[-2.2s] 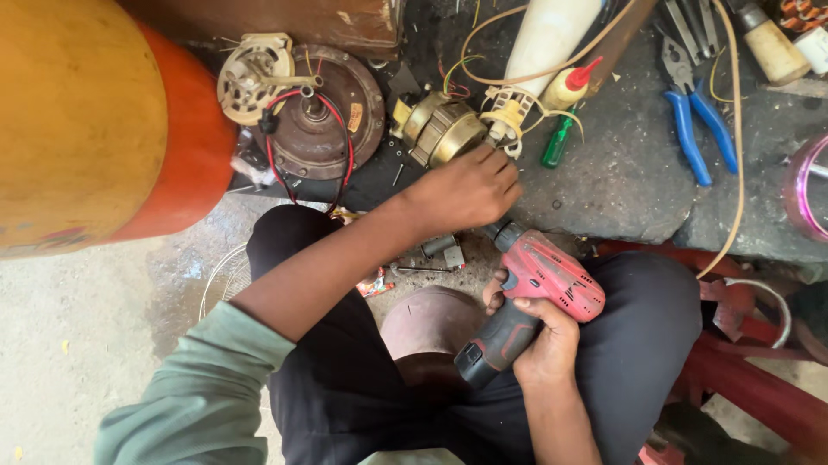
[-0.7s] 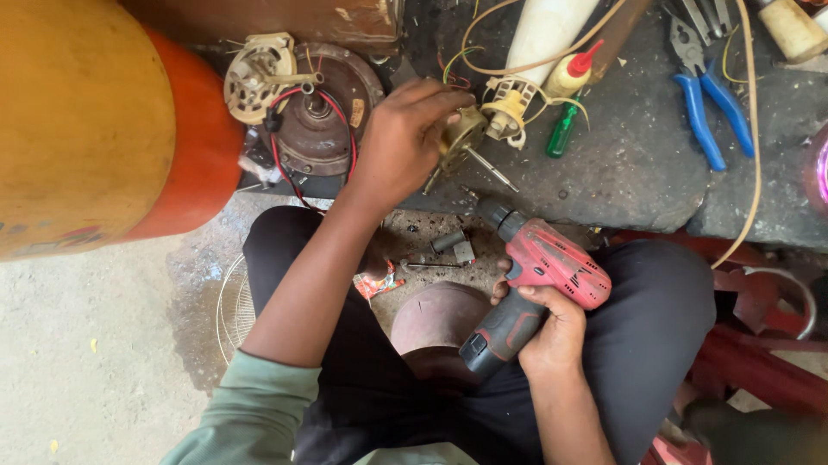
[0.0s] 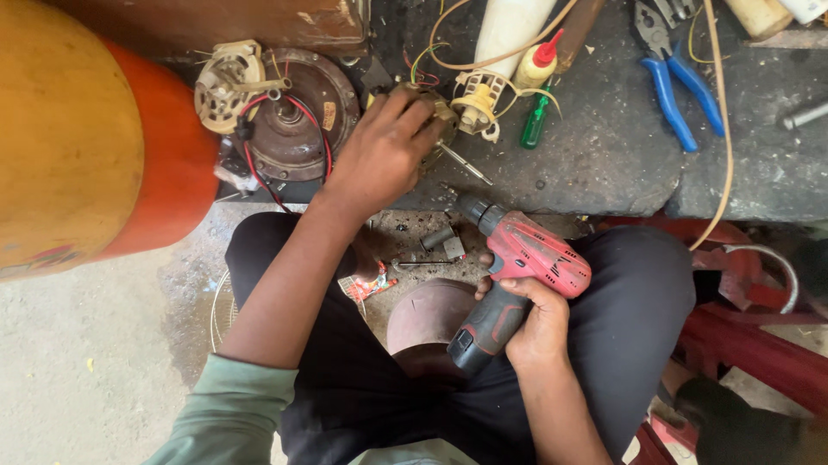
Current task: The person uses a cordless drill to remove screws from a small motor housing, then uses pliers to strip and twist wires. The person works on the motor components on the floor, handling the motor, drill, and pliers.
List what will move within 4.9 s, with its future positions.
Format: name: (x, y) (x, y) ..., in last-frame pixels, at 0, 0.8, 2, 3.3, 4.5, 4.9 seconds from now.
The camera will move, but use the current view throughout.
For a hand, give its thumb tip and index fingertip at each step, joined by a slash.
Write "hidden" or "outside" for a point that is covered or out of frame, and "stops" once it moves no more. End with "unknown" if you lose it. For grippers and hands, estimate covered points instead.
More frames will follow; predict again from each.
red cordless drill: (528, 258) (540, 278) (545, 244) (553, 221) (564, 222) (564, 224)
small brass-colored motor with shaft: (430, 123) (433, 127) (416, 113) (435, 96) (439, 103) (443, 105)
left hand: (418, 147)/(442, 119) (427, 116)/(412, 78) (373, 142)/(369, 147) (405, 56)/(400, 50) (415, 66)/(412, 59) (417, 64)/(414, 57)
right hand: (509, 283)/(503, 244) (514, 321)/(510, 260) (511, 274)/(512, 213) (520, 241)/(520, 180) (533, 240)/(535, 182) (529, 241)/(536, 182)

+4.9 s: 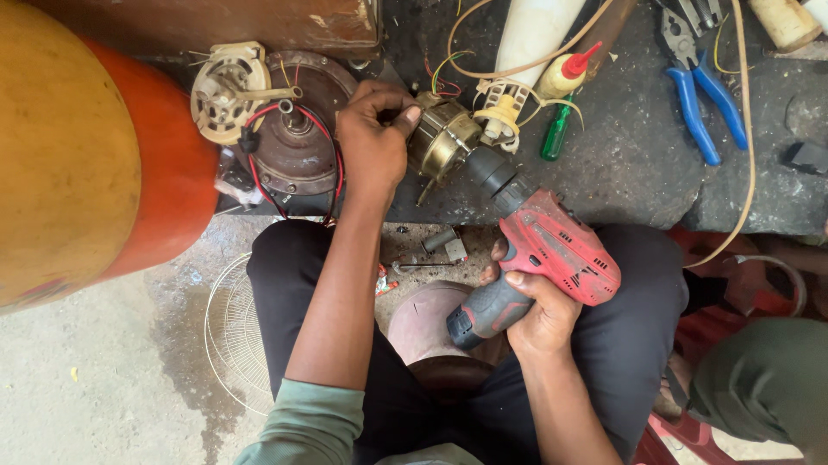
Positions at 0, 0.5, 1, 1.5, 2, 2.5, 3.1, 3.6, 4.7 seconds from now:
red cordless drill: (550, 252) (550, 249) (553, 244) (561, 234) (563, 245) (651, 237) (627, 108) stops
small brass-colored motor with shaft: (440, 136) (442, 136) (443, 133) (440, 129) (420, 114) stops
left hand: (416, 113)/(414, 107) (420, 114)/(423, 102) (426, 104)/(431, 94) (431, 96)/(439, 80) (379, 96)/(377, 72) (386, 138)/(386, 140) (357, 132)/(350, 130) (336, 105)/(334, 108) (293, 116)/(280, 108)
right hand: (518, 279)/(524, 223) (521, 276)/(523, 219) (518, 274)/(536, 208) (524, 268)/(529, 208) (529, 283)/(525, 217) (622, 241)/(621, 215) (545, 232)/(552, 219) (402, 288)/(397, 286) unknown

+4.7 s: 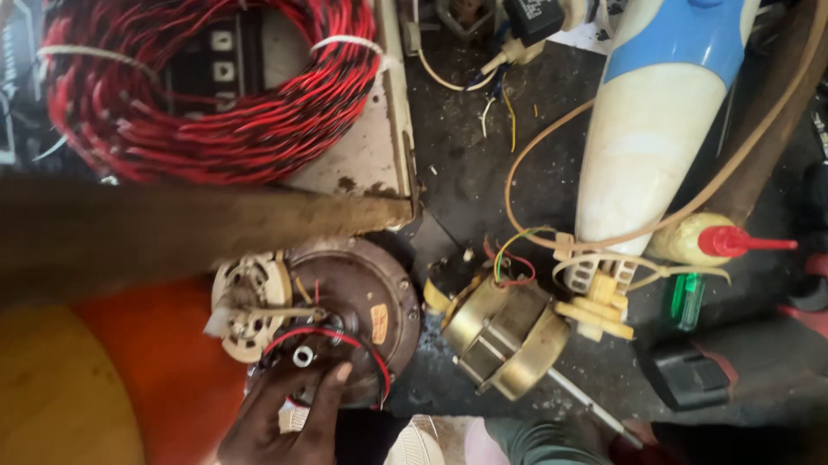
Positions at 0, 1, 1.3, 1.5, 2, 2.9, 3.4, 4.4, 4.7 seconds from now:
small brass-colored motor with shaft: (505, 333) (505, 333) (505, 333) (505, 333) (502, 330) (483, 388) (477, 407) (457, 391) (457, 397)
long thin screw: hidden hidden hidden hidden hidden outside (510, 460) hidden hidden
left hand: (340, 373)/(321, 371) (316, 409)/(298, 414) (302, 464)/(298, 452) (404, 463)/(424, 443) outside/(473, 452) outside/(417, 454) outside/(410, 443) outside/(380, 365) outside/(385, 362)

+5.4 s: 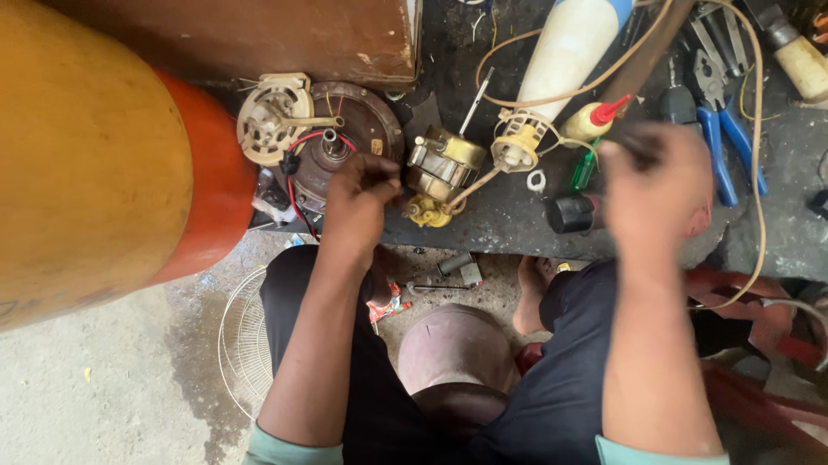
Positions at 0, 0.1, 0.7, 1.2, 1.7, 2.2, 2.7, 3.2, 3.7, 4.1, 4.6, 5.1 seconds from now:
red cordless drill: (683, 187) (683, 187) (676, 171) (707, 149) (779, 180) (746, 64) (654, 86) (646, 84) (643, 83) stops
small brass-colored motor with shaft: (442, 165) (442, 165) (443, 162) (443, 159) (441, 158) (440, 157) (441, 148) (441, 142) stops
left hand: (396, 181)/(397, 166) (398, 190)/(408, 177) (442, 193)/(401, 149) (402, 200)/(409, 181) (416, 190)/(417, 188) (421, 199)/(425, 179) (428, 191)/(435, 176) (430, 186)/(447, 171) (441, 182)/(447, 169) (438, 178)/(449, 166) (430, 182)/(449, 169) (432, 183)/(451, 168)
right hand: (603, 153)/(629, 142) (653, 183)/(672, 196) (605, 176)/(656, 213) (703, 169)/(716, 155) (758, 202)/(774, 161) (729, 97)/(715, 52) (638, 124)/(632, 62) (629, 129)/(612, 67) (628, 125)/(614, 59) (626, 122)/(613, 57) (626, 122)/(617, 54) (630, 125)/(620, 60)

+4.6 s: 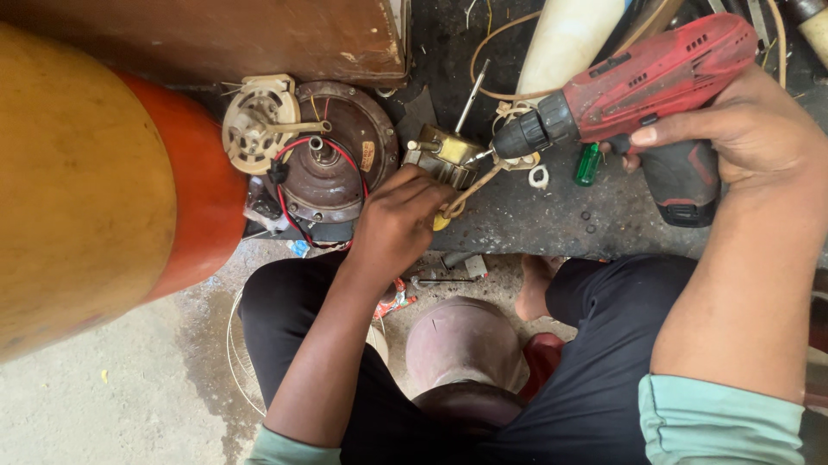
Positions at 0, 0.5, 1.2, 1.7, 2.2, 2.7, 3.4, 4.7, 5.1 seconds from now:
red cordless drill: (655, 90) (655, 89) (654, 89) (647, 91) (646, 97) (645, 105) (638, 110) (632, 162) (818, 183)
small brass-colored motor with shaft: (442, 158) (441, 157) (442, 158) (440, 162) (444, 164) (445, 171) (443, 176) (440, 179) (451, 178)
left hand: (431, 205)/(450, 193) (432, 206)/(452, 191) (438, 199)/(444, 187) (442, 207)/(443, 192) (431, 212)/(438, 196) (436, 216)/(433, 199) (438, 220)/(404, 163) (428, 215)/(403, 157) (456, 219)/(413, 141)
right hand: (642, 140)/(632, 63) (645, 141)/(635, 69) (643, 142)/(626, 73) (636, 138)/(619, 96) (639, 148)/(614, 114) (638, 156)/(614, 121) (636, 162)/(613, 114) (622, 219)/(608, 132) (826, 187)/(805, 169)

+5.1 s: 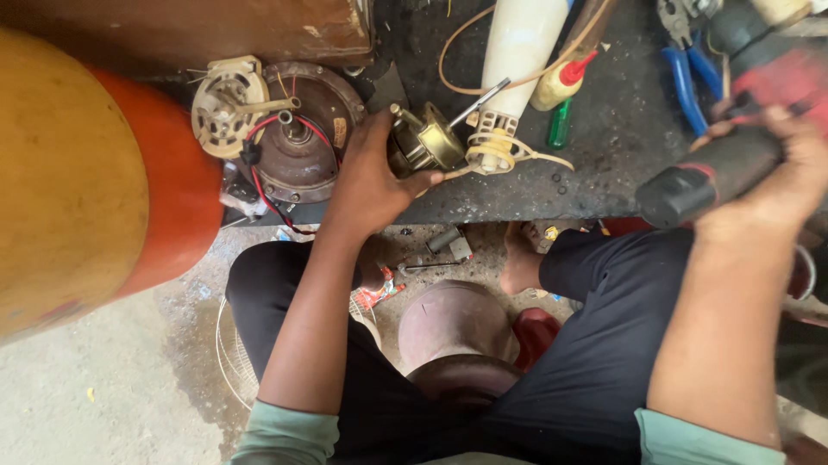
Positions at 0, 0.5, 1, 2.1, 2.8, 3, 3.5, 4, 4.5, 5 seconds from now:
red cordless drill: (770, 110) (668, 87) (657, 78) stops
left hand: (437, 179)/(388, 104) (463, 168)/(426, 97) (443, 177)/(407, 109) (443, 169)/(391, 110) (447, 165)/(397, 113) (449, 162)/(398, 110) (448, 162)/(399, 110) (450, 162)/(402, 108) stops
right hand: (777, 114)/(757, 101) (645, 110)/(664, 100) (482, 125)/(459, 113) (447, 85)/(451, 73) (453, 84)/(461, 68) (455, 85)/(461, 69) (443, 85)/(470, 65) (441, 82)/(468, 65) (468, 62)/(464, 61) (471, 59)/(466, 61)

